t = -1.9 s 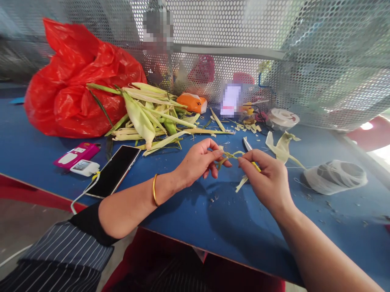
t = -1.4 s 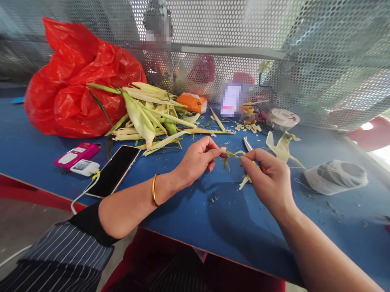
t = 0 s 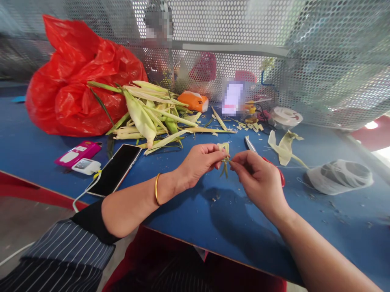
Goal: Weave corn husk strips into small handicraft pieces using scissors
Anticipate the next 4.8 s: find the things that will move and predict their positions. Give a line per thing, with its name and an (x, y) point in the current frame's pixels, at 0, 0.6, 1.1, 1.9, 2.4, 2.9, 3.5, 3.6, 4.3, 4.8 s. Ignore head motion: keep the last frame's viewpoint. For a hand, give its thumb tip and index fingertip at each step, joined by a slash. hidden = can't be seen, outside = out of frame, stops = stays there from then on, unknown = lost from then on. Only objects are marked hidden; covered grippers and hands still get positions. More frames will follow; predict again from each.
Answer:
left hand: (232, 153)/(223, 161) (236, 151)/(225, 156) (236, 152)/(227, 157) (238, 166)/(230, 171) (238, 178)/(231, 180) (237, 171)/(237, 177) (234, 169)/(234, 172) (235, 171)/(233, 173) (233, 157)/(235, 156) (232, 154)/(230, 155)
right hand: (233, 163)/(233, 166) (241, 161)/(241, 166) (246, 158)/(246, 164) (233, 158)/(233, 161) (234, 160)/(238, 167) (239, 158)/(240, 163) (238, 158)/(236, 161) (239, 156)/(238, 158) (255, 151)/(255, 152) (221, 167)/(221, 176)

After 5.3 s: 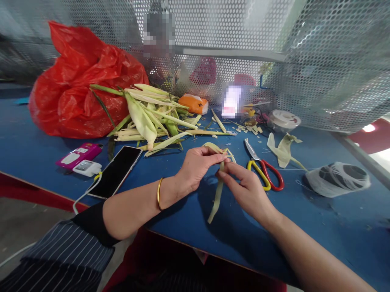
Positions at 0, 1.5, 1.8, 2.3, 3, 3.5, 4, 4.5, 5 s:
knotted pale green corn husk strip: (223, 162) (229, 164) (229, 162) (230, 160) (218, 155) (223, 166) (219, 174) (215, 161) (210, 156)
left hand: (229, 157)/(225, 157) (232, 167)/(231, 164) (232, 166)/(232, 158) (234, 156)/(235, 162) (226, 149)/(231, 152) (242, 168)/(238, 178) (245, 187)/(235, 197) (223, 152)/(226, 159) (218, 146)/(224, 149)
right hand: (224, 170)/(225, 181) (234, 160)/(235, 170) (233, 158)/(235, 170) (238, 157)/(234, 161) (237, 159)/(240, 164) (241, 161)/(233, 152) (221, 168)/(219, 177) (227, 177)/(218, 178) (224, 179)/(220, 177)

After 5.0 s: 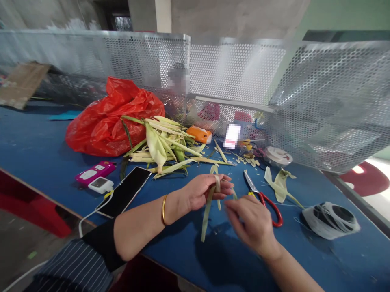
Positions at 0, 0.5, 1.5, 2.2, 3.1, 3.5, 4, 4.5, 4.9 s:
knotted pale green corn husk strip: (216, 185) (218, 187) (229, 193) (229, 193) (232, 202) (235, 204) (238, 206) (233, 205) (232, 194)
left hand: (222, 176)/(228, 180) (225, 181)/(231, 184) (235, 189)/(236, 195) (232, 189)/(234, 194) (243, 210)/(236, 217) (244, 204)/(235, 202) (242, 201)/(239, 200) (238, 195)/(235, 196) (232, 186)/(229, 192)
right hand: (227, 207)/(224, 205) (235, 194)/(233, 191) (241, 188)/(242, 196) (233, 188)/(236, 198) (238, 194)/(236, 200) (235, 194)/(237, 203) (239, 186)/(235, 192) (232, 194)/(238, 190) (248, 198)/(239, 190)

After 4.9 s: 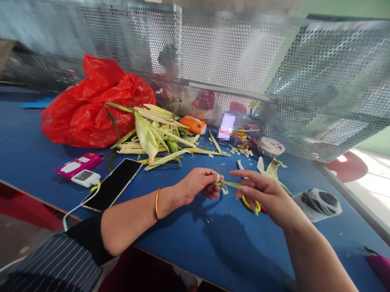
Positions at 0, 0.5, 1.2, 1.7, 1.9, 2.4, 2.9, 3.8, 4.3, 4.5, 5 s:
knotted pale green corn husk strip: (224, 184) (226, 184) (224, 185) (223, 186) (222, 187) (225, 200) (232, 216) (225, 186) (223, 184) (224, 180) (222, 185)
left hand: (225, 177)/(221, 182) (221, 181)/(222, 184) (222, 183)/(227, 188) (223, 182)/(228, 189) (224, 186)/(229, 191) (237, 199)/(229, 204) (232, 219)/(236, 226) (225, 177)/(227, 181) (222, 177)/(230, 175) (220, 177)/(228, 176) (228, 180)/(225, 186)
right hand: (240, 188)/(231, 180) (252, 174)/(250, 178) (237, 186)/(238, 194) (233, 186)/(234, 186) (231, 185)/(232, 180) (223, 191)/(228, 196) (252, 174)/(251, 177) (226, 182)/(221, 179) (233, 182)/(227, 181) (237, 180)/(230, 177) (234, 183)/(227, 182)

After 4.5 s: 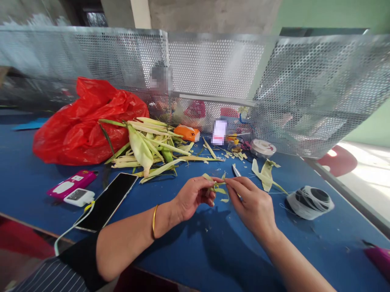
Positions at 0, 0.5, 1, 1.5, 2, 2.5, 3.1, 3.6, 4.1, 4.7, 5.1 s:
knotted pale green corn husk strip: (218, 187) (217, 192) (216, 196) (218, 194) (219, 189) (218, 186) (214, 181) (213, 183) (224, 202) (225, 193) (220, 187)
left hand: (214, 183)/(222, 182) (222, 186)/(221, 192) (224, 192)/(221, 197) (224, 193)/(219, 200) (219, 182)/(217, 192) (220, 186)/(215, 193) (220, 184)/(222, 184) (219, 181)/(219, 183) (226, 213)/(230, 216) (227, 197)/(226, 199) (223, 190)/(222, 192)
right hand: (230, 185)/(224, 183) (229, 188)/(222, 188) (229, 188)/(225, 193) (232, 184)/(230, 189) (230, 183)/(229, 182) (226, 186)/(227, 196) (213, 194)/(214, 198) (216, 195)/(218, 205) (218, 192)/(220, 195) (231, 181)/(228, 183) (230, 185)/(227, 188)

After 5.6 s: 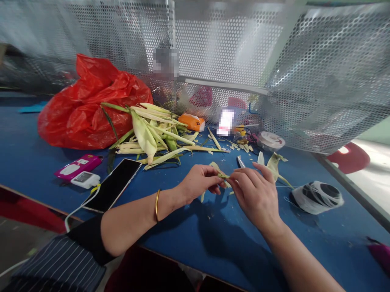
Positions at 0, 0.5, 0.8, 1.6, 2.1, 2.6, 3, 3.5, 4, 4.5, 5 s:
knotted pale green corn husk strip: (223, 176) (223, 175) (221, 174) (224, 175) (224, 176) (222, 175) (220, 171) (223, 177) (224, 176) (224, 179) (227, 184)
left hand: (225, 181)/(226, 182) (224, 178)/(225, 179) (223, 177)/(225, 177) (223, 178)/(224, 181) (226, 175)/(225, 177) (225, 169)/(221, 178) (221, 163)/(222, 170) (225, 168)/(220, 183) (227, 170)/(218, 182) (226, 172)/(217, 185) (227, 181)/(226, 187)
right hand: (231, 178)/(230, 182) (233, 180)/(228, 181) (230, 180)/(230, 180) (234, 178)/(233, 185) (234, 178)/(234, 183) (233, 179)/(233, 185) (233, 179)/(233, 184) (238, 176)/(236, 180) (239, 175)/(237, 181) (228, 179)/(224, 179) (236, 176)/(235, 184)

